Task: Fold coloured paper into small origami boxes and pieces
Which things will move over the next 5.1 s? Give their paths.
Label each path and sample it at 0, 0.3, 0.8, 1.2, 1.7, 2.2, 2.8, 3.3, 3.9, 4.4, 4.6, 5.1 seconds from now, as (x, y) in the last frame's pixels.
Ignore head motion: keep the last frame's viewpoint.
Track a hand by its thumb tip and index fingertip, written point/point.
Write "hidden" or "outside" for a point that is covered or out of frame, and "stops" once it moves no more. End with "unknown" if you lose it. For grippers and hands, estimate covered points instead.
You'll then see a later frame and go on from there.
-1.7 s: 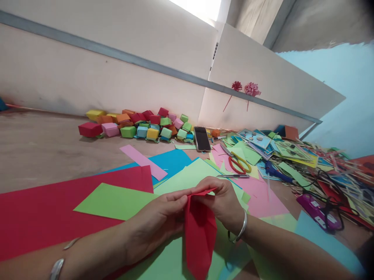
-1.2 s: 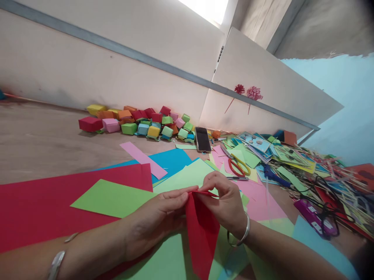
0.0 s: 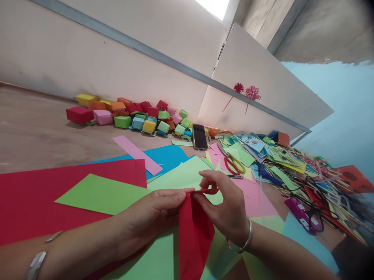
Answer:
red origami paper box: (195, 233) (195, 235) (195, 237) (193, 245) (190, 252) (186, 261) (179, 263) (173, 271) (176, 186) (178, 182) (183, 184) (175, 191)
left hand: (192, 194)/(200, 199) (192, 194)/(201, 199) (193, 195)/(202, 202) (196, 202)/(200, 209) (190, 199)/(201, 218) (192, 204)/(199, 227) (191, 199)/(203, 228) (191, 202)/(199, 238) (194, 204)/(194, 206) (189, 197)/(184, 193) (190, 198)/(188, 188) (184, 188)/(178, 179)
right hand: (199, 190)/(197, 180) (201, 192)/(194, 201) (218, 207)/(194, 211) (203, 202)/(199, 206) (199, 204)/(200, 215) (196, 219)/(201, 224) (195, 213)/(197, 220) (194, 231)/(191, 230) (197, 196)/(192, 190) (186, 195)/(191, 178) (189, 195)/(191, 183) (187, 202)/(186, 197)

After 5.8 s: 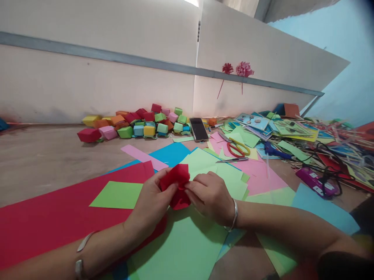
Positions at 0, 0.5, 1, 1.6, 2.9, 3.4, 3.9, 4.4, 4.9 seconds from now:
red origami paper box: (178, 186) (179, 187) (180, 185) (179, 188) (182, 194) (192, 177) (193, 179) (194, 182) (193, 190)
left hand: (185, 180)/(183, 171) (188, 182)/(188, 179) (190, 183)/(186, 177) (185, 187)/(189, 181) (180, 191)/(186, 188) (193, 184)/(182, 175) (192, 184)/(189, 180) (191, 178)/(184, 175) (190, 179)/(188, 181)
right hand: (188, 188)/(188, 192) (185, 195)/(187, 180) (187, 194)/(189, 184) (187, 192)/(192, 189) (189, 192)/(190, 188) (198, 177)/(194, 175) (199, 177)/(191, 176) (194, 178)/(189, 178) (192, 181)/(187, 180)

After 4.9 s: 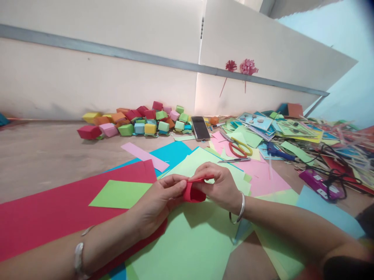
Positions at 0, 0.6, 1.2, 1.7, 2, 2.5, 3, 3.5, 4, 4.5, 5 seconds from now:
red origami paper box: (195, 191) (200, 182) (201, 186) (201, 190) (197, 191) (190, 197) (195, 201) (189, 196) (189, 199) (191, 213) (192, 215)
left hand: (191, 180)/(189, 181) (196, 185)/(198, 178) (200, 193)/(204, 185) (196, 193)/(201, 197) (194, 183)/(196, 188) (190, 192)/(186, 193) (198, 193)/(196, 193) (194, 184)/(194, 183) (194, 193)/(191, 177) (196, 184)/(203, 217) (201, 192)/(204, 216)
right hand: (194, 182)/(189, 181) (197, 180)/(197, 178) (197, 193)/(194, 187) (202, 190)/(194, 188) (199, 186)/(202, 187) (196, 194)/(197, 193) (196, 195)/(205, 196) (194, 198)/(190, 189) (193, 187)/(197, 195) (195, 195)/(200, 205) (198, 195)/(203, 207)

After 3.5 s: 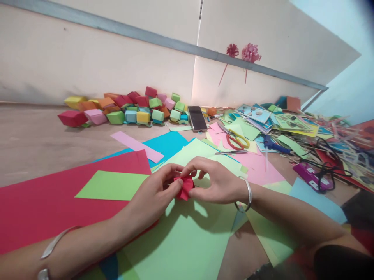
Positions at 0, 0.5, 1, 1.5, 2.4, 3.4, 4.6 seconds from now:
red origami paper box: (185, 187) (185, 190) (186, 205) (188, 206) (183, 204) (177, 186) (163, 139)
left hand: (190, 175)/(190, 175) (190, 185)/(186, 168) (192, 175)/(199, 208) (197, 184)/(200, 208) (186, 173)/(198, 210) (185, 166)/(186, 197) (173, 169)/(173, 162)
right hand: (189, 190)/(185, 181) (188, 178)/(193, 187) (190, 186)/(196, 196) (193, 186)/(199, 199) (186, 189)/(191, 196) (204, 168)/(181, 167) (171, 144)/(168, 143)

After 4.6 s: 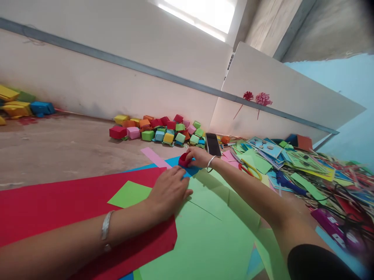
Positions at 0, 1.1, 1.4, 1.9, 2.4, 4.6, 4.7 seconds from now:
pale green paper square: (210, 194) (210, 194) (210, 194) (212, 197) (240, 175) (238, 231) (243, 231)
left hand: (190, 191)/(190, 184) (187, 181)/(183, 170) (183, 178)/(182, 170) (187, 180)/(188, 173) (196, 178)/(193, 173) (214, 221)/(213, 238) unknown
right hand: (187, 165)/(185, 163) (187, 166)/(186, 164) (196, 162)/(190, 155) (211, 187)/(213, 178) (237, 163)/(241, 162) (214, 205)/(215, 211) (216, 203)/(217, 208)

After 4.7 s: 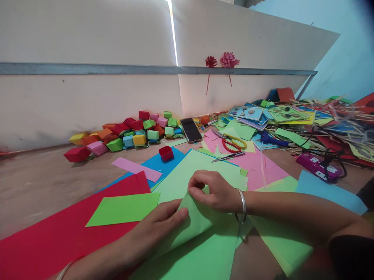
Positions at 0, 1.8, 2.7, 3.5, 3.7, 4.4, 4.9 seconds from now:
pale green paper square: (197, 218) (203, 191) (207, 189) (213, 189) (208, 186) (201, 182) (199, 184)
right hand: (192, 189)/(194, 194) (195, 175)/(197, 176) (194, 174)/(197, 176) (194, 173)/(196, 177) (194, 172)/(196, 176) (196, 173)/(197, 177) (194, 174)/(193, 175)

